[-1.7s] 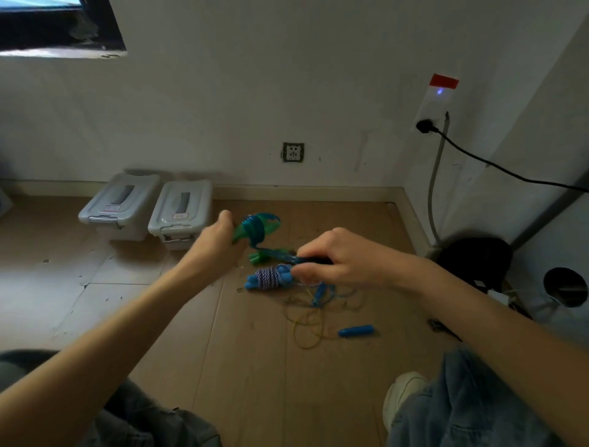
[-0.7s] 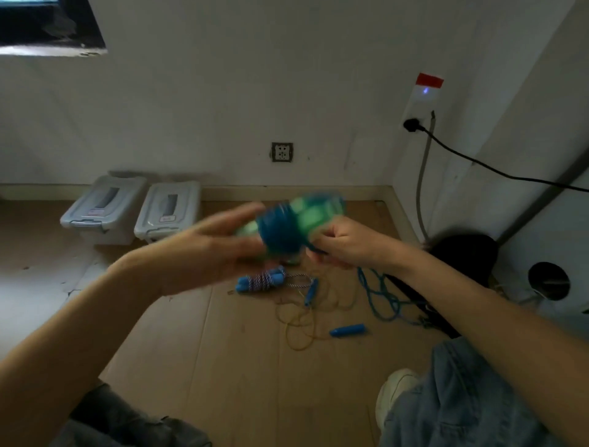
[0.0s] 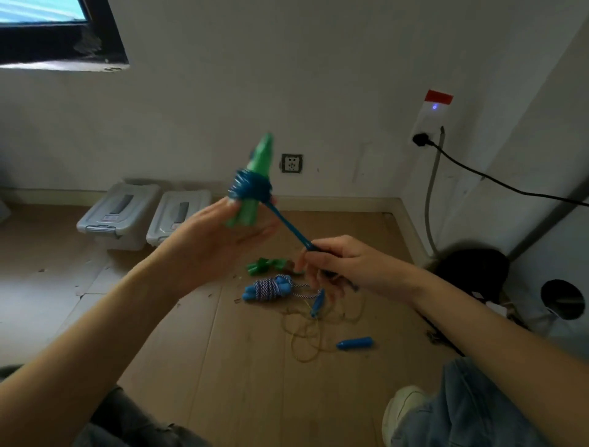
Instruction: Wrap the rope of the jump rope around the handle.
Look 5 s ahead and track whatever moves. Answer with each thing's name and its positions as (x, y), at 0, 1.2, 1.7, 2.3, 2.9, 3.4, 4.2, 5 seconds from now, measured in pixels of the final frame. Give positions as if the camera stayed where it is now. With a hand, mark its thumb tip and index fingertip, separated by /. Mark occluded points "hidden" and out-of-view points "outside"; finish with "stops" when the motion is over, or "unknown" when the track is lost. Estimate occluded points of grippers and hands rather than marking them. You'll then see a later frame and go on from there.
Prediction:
green-handled jump rope with blue cord: (251, 185) (239, 212) (289, 310) (292, 234) (270, 239) (289, 264) (278, 288) (287, 300)
left hand: (248, 206)/(277, 194) (239, 219)/(243, 223) (280, 317)/(292, 300) (284, 250)/(287, 235) (277, 219)/(281, 216) (295, 239)/(295, 226) (293, 246)/(294, 252) (310, 273)/(302, 267)
right hand: (303, 256)/(297, 273) (302, 245)/(311, 272) (337, 202)/(332, 218) (312, 210)/(311, 222) (322, 202)/(313, 206) (301, 227)/(303, 227) (297, 239)/(295, 227) (305, 264)/(300, 261)

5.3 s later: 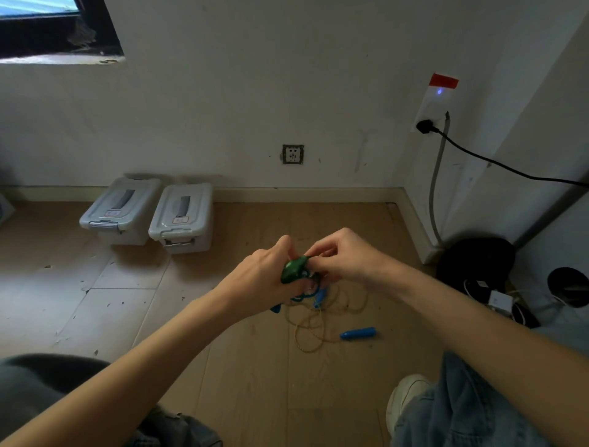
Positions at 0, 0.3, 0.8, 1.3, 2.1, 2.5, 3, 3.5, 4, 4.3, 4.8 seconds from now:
green-handled jump rope with blue cord: (292, 278) (293, 273) (286, 290) (270, 302) (263, 337) stops
blue-handled jump rope with yellow cord: (328, 317) (328, 317) (328, 317) (328, 317) (336, 292) (352, 281) (365, 207) (404, 161) (380, 151) (404, 102) (414, 126)
left hand: (316, 280)/(298, 260) (315, 266)/(307, 255) (314, 262)/(310, 265) (278, 277)/(278, 286) (315, 292)/(318, 291) (328, 293)/(323, 291) (341, 230)/(338, 224) (364, 168)/(366, 180) (353, 173)/(349, 184) (364, 257)/(354, 223) (350, 263)/(334, 249)
right hand: (305, 265)/(298, 263) (319, 253)/(310, 250) (322, 242)/(328, 240) (280, 272)/(287, 270) (349, 312)/(349, 307) (372, 288)/(375, 286) (369, 205)/(371, 210) (395, 179)/(393, 175) (363, 182)/(349, 169) (381, 142)/(372, 133) (398, 137)/(391, 134)

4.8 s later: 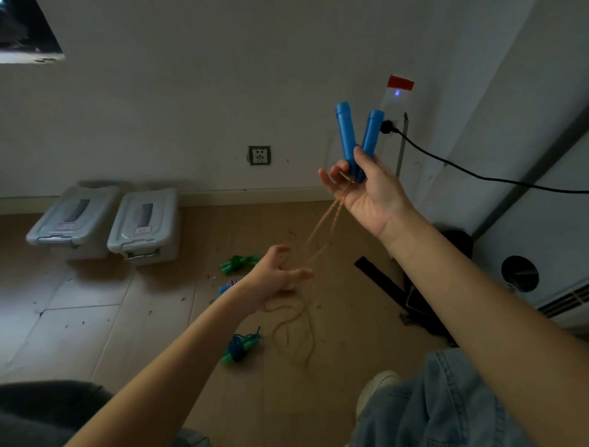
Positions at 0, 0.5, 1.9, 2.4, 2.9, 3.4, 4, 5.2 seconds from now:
blue-handled jump rope with yellow cord: (357, 146) (299, 246) (277, 308) (298, 335) (304, 338) (283, 264) (272, 203) (283, 326)
left hand: (313, 272)/(299, 257) (293, 231)/(307, 238) (244, 299)/(247, 316) (276, 326)/(279, 329) (293, 338)/(294, 327) (290, 256)/(286, 267) (293, 205)/(295, 212) (276, 337)/(286, 338)
right hand: (351, 148)/(343, 146) (301, 242)/(299, 254) (351, 232)/(352, 242) (331, 343)/(337, 349) (371, 346)/(365, 341) (336, 250)/(336, 248) (293, 246)/(290, 244) (273, 302)/(277, 299)

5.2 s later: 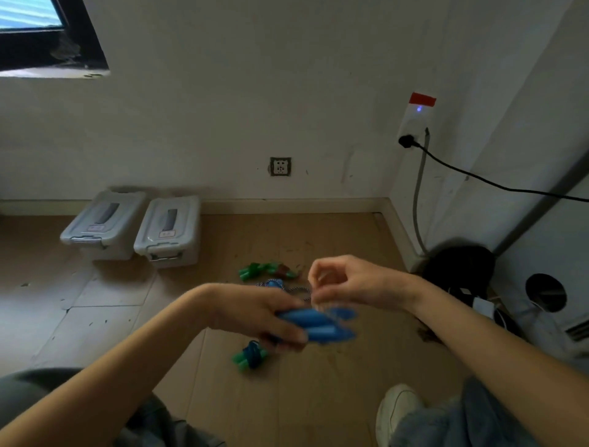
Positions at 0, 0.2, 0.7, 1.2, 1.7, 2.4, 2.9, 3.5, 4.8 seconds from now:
blue-handled jump rope with yellow cord: (313, 325) (300, 267) (322, 291) (323, 320) (316, 308) (321, 310) (317, 298) (315, 307) (290, 262)
left hand: (307, 334)/(316, 336) (308, 272)/(305, 280) (316, 309)/(323, 301) (311, 329)/(327, 324) (305, 326)/(307, 316) (304, 320)/(318, 322) (303, 307)/(308, 308) (293, 319)/(308, 322) (287, 246)/(278, 245)
right hand: (305, 300)/(308, 297) (311, 280)/(314, 295) (322, 269)/(325, 279) (312, 289)/(331, 295) (302, 268)/(325, 276) (299, 270)/(325, 281) (307, 253)/(329, 267) (307, 251)/(326, 264) (302, 273)/(294, 270)

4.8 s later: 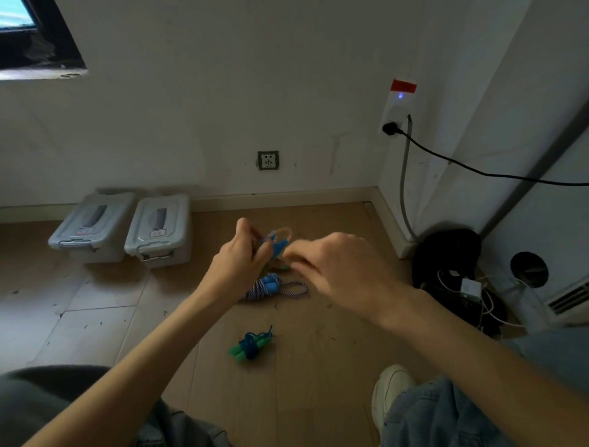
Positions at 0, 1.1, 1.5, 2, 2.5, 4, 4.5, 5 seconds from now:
blue-handled jump rope with yellow cord: (275, 251) (267, 287) (273, 286) (278, 291) (283, 288) (286, 287) (266, 310) (250, 375)
left hand: (273, 235)/(264, 236) (292, 252)/(296, 256) (298, 251)/(296, 258) (300, 256)/(293, 272) (297, 250)/(299, 260) (298, 267)/(290, 269) (278, 288)/(284, 282) (247, 312)/(248, 319)
right hand: (286, 260)/(279, 258) (307, 237)/(302, 234) (306, 254)/(300, 251) (289, 274)/(286, 270) (292, 254)/(295, 261) (324, 238)/(318, 249) (279, 270)/(272, 277) (267, 328)/(267, 331)

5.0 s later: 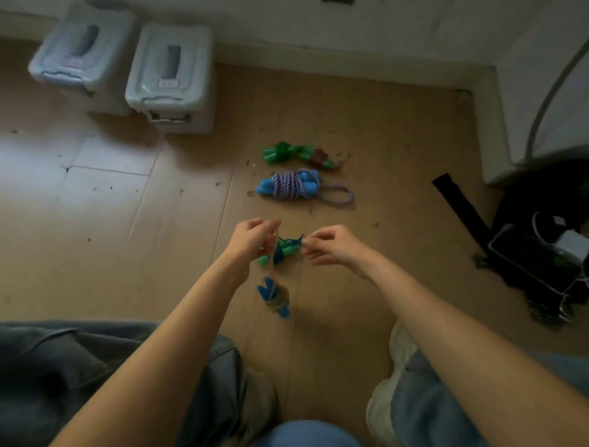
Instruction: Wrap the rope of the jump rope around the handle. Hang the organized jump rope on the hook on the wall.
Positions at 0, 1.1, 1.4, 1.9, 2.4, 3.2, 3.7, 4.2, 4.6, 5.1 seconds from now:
green-handled jump rope with blue cord: (281, 252) (309, 221) (312, 210) (313, 196) (309, 189) outside hidden hidden hidden hidden
blue-handled jump rope with yellow cord: (274, 297) (291, 248) (293, 243) (298, 218) (292, 214) hidden hidden hidden hidden hidden
blue-handled jump rope with striped cord: (290, 184) (290, 184) (290, 184) (315, 186) (312, 183) outside hidden hidden hidden hidden
green-handled jump rope with green cord: (281, 152) (281, 152) (281, 152) (281, 152) (289, 153) outside hidden hidden hidden hidden
left hand: (280, 220)/(280, 230) (316, 211)/(315, 211) (315, 194)/(312, 201) (317, 176)/(311, 177) (303, 174)/(300, 175) outside unknown
right hand: (301, 244)/(301, 246) (312, 202)/(312, 215) (349, 189)/(353, 179) (351, 164)/(340, 151) (325, 157)/(316, 144) outside unknown

